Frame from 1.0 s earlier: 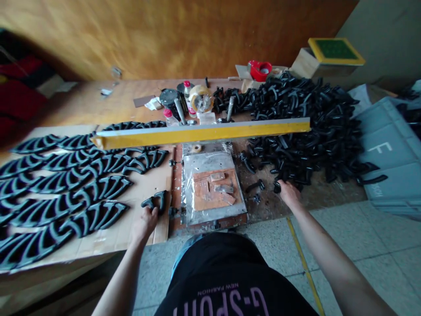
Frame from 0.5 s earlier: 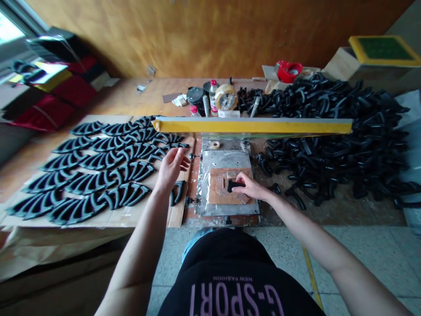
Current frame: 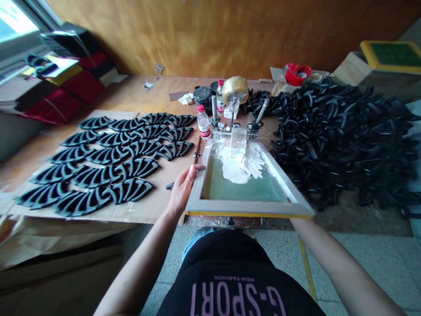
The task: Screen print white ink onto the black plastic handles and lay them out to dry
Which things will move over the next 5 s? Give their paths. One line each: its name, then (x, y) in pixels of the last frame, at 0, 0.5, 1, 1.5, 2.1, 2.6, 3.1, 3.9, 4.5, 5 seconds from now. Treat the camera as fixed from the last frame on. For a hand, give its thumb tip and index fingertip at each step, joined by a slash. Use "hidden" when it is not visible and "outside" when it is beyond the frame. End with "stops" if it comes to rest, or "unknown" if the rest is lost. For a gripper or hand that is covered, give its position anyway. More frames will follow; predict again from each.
hinged screen printing frame with yellow edge: (242, 178) (235, 181) (234, 182) (250, 149) (257, 129) (257, 129) (240, 181) (234, 180) (245, 168) (263, 134)
small ink-covered squeegee: (238, 143) (234, 172) (235, 188) (243, 120) (243, 120) (243, 120) (243, 120) (234, 181) (240, 115) (240, 115)
black plastic handle: hidden hidden hidden (237, 183) (171, 188) (171, 193) stops
black plastic handle: hidden hidden hidden hidden (276, 191) (245, 186) hidden hidden hidden (223, 193)
left hand: (196, 168)/(204, 168) (208, 189)/(205, 181) (207, 188)/(205, 180) (183, 137)/(199, 139) (178, 189)/(182, 198) (185, 167)/(185, 175) (201, 175)/(205, 171) (207, 186)/(205, 180) (189, 154)/(201, 156) (225, 191)/(232, 197)

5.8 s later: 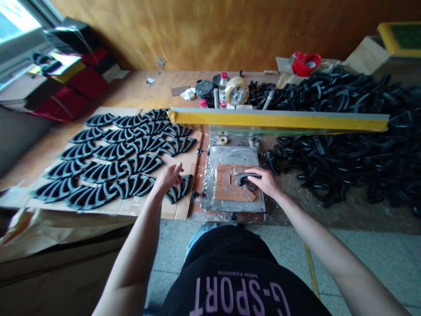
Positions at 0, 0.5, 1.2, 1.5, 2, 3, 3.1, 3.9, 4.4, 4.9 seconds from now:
hinged screen printing frame with yellow edge: (270, 123) (245, 176) (237, 176) (238, 177) (259, 141) (263, 126) (263, 126) (253, 162) (238, 178) (238, 178)
small ink-covered squeegee: (243, 107) (243, 107) (236, 176) (237, 176) (242, 112) (242, 112) (242, 112) (242, 112) (233, 164) (235, 187)
black plastic handle: (248, 177) hidden hidden hidden (241, 179) (160, 199) stops
left hand: (182, 165)/(183, 171) (200, 168)/(208, 168) (211, 185)/(208, 179) (211, 184)/(207, 177) (182, 132)/(200, 132) (168, 196)/(171, 205) (168, 196)/(170, 206) (192, 148)/(206, 153) (211, 185)/(208, 176) (210, 184)/(208, 177)
right hand: (252, 176)/(247, 172) (268, 167)/(262, 163) (243, 181)/(239, 183) (238, 179)/(234, 177) (254, 168)/(259, 168) (277, 161)/(271, 158) (276, 163)/(270, 161) unknown

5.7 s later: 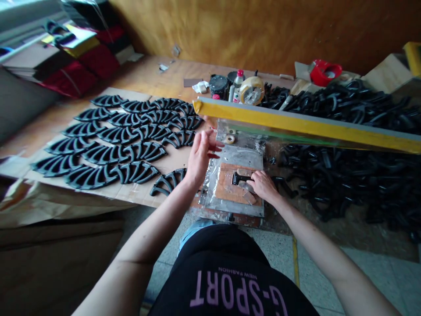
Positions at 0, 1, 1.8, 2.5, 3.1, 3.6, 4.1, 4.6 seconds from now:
hinged screen printing frame with yellow edge: (289, 127) (289, 127) (289, 127) (289, 127) (289, 127) (289, 127) (250, 164) (239, 177)
small ink-covered squeegee: hidden (256, 115) (256, 115) (256, 115) (256, 115) (256, 115) (256, 115) (242, 175)
black plastic handle: (184, 174) (184, 174) (188, 168) (186, 148) (191, 155) stops
black plastic handle: (177, 177) (178, 175) (180, 170) (180, 150) (184, 156) stops
black plastic handle: (172, 181) (172, 181) (172, 173) (174, 153) (178, 158) stops
black plastic handle: (166, 184) (166, 184) (165, 178) (167, 156) (172, 160) stops
black plastic handle: (160, 190) (160, 190) (159, 185) (161, 162) (165, 165) stops
black plastic handle: (241, 178) (147, 199) (148, 198) (148, 198) (165, 189) (169, 188) (174, 188) (179, 187)
black plastic handle: hidden hidden hidden hidden (280, 182) (242, 178) hidden hidden
left hand: (208, 137)/(220, 140) (153, 196)/(156, 205) (177, 187)/(175, 181) (173, 173)/(172, 166) (178, 194)/(176, 194) (192, 182)/(186, 173) (204, 150)/(216, 153) (213, 183)/(211, 174)
right hand: (249, 180)/(253, 181) (179, 188)/(178, 185) (178, 184)/(175, 180) (180, 167)/(176, 161) (275, 188)/(274, 187) (249, 181)/(243, 177) (278, 167)/(273, 165) (247, 176)/(244, 177)

